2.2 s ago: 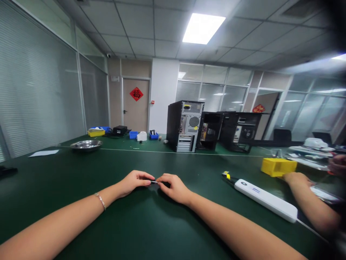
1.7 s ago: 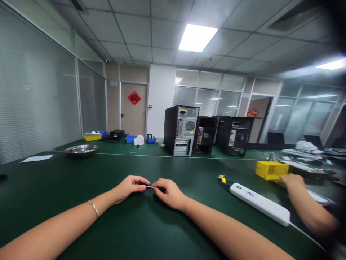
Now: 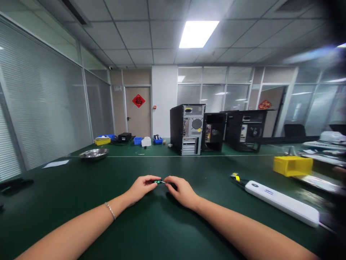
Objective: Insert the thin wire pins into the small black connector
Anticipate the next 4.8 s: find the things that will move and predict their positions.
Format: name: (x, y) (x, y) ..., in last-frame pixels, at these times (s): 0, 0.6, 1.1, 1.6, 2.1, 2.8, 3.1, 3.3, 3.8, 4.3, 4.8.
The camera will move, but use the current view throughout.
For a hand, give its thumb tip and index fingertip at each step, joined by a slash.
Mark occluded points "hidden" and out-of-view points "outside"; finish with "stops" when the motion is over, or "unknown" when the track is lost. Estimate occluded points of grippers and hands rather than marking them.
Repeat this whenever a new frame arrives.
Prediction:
right hand: (168, 185)/(163, 184) (166, 189)/(162, 189) (166, 189)/(162, 189) (167, 186)/(163, 186) (167, 186)/(164, 187) (167, 186)/(163, 188) (166, 186)/(163, 188) (166, 186)/(164, 188) (165, 187)/(164, 191) (164, 189)/(164, 193) (163, 188)/(163, 195)

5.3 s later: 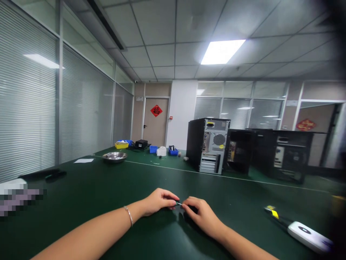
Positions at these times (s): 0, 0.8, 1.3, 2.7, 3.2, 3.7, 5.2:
small black connector with green part: (177, 203) (177, 203) (178, 202) (174, 202) (173, 202) (171, 193) (178, 199)
left hand: (178, 205)/(180, 200) (179, 203)/(180, 200) (178, 205)/(180, 200) (177, 200)/(174, 197) (178, 202)/(174, 198) (177, 199)/(174, 193) (178, 200)/(179, 197)

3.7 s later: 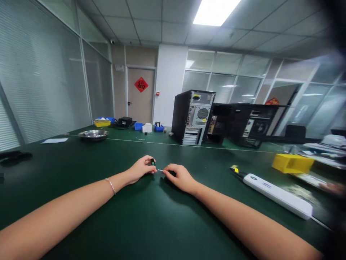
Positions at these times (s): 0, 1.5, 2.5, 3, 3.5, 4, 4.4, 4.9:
small black connector with green part: (153, 163) (160, 167) (156, 164) (158, 164) (158, 163) (160, 164) (159, 166) (160, 169)
left hand: (159, 167)/(156, 162) (160, 168)/(161, 165) (159, 166)/(160, 164) (160, 163)/(161, 158) (159, 164)/(162, 159) (160, 166)/(161, 164) (160, 167)/(160, 164) (159, 171)/(160, 167)

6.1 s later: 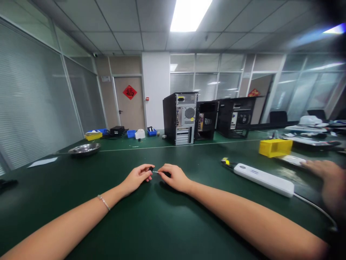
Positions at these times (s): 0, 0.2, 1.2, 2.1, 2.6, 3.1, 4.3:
left hand: (153, 172)/(155, 168) (154, 173)/(155, 169) (154, 175)/(156, 172) (153, 173)/(150, 169) (151, 171)/(151, 165) (148, 168)/(151, 161) (150, 169)/(152, 167)
right hand: (160, 173)/(157, 175) (160, 174)/(158, 175) (160, 174)/(156, 176) (160, 173)/(157, 174) (160, 173)/(157, 175) (158, 177)/(158, 179) (164, 163)/(173, 173)

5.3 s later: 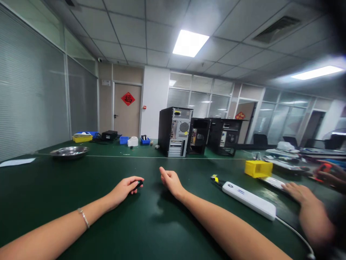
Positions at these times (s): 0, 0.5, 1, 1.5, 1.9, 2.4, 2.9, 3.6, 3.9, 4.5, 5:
left hand: (142, 182)/(145, 181) (141, 182)/(144, 176) (141, 179)/(144, 180) (142, 181)/(143, 181) (143, 184)/(145, 181) (144, 187)/(145, 183) (143, 189)/(145, 184) (143, 188)/(145, 185) (144, 190)/(146, 186) (143, 187)/(144, 181) (142, 184)/(139, 178)
right hand: (161, 169)/(165, 183) (164, 166)/(167, 181) (161, 166)/(163, 181) (168, 164)/(167, 177) (167, 165)/(166, 180) (159, 172)/(159, 184) (150, 186)/(149, 191) (149, 188)/(148, 191) (149, 190)/(147, 192) stops

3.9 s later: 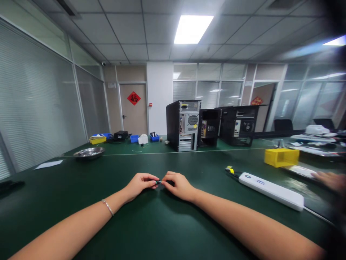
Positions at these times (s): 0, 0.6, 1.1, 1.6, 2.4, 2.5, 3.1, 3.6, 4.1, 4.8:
small black connector with green part: (158, 182) (157, 179) (152, 179) (153, 175) (153, 175) (153, 175) (152, 174) (156, 175) (158, 179) (158, 179)
left hand: (158, 183)/(159, 180) (157, 180)/(157, 175) (156, 178)/(152, 173) (157, 177)/(157, 176) (155, 174)/(158, 175) (155, 174)/(158, 174) (154, 176)/(157, 170) (157, 177)/(159, 176) (158, 182)/(160, 180) (158, 180)/(161, 177)

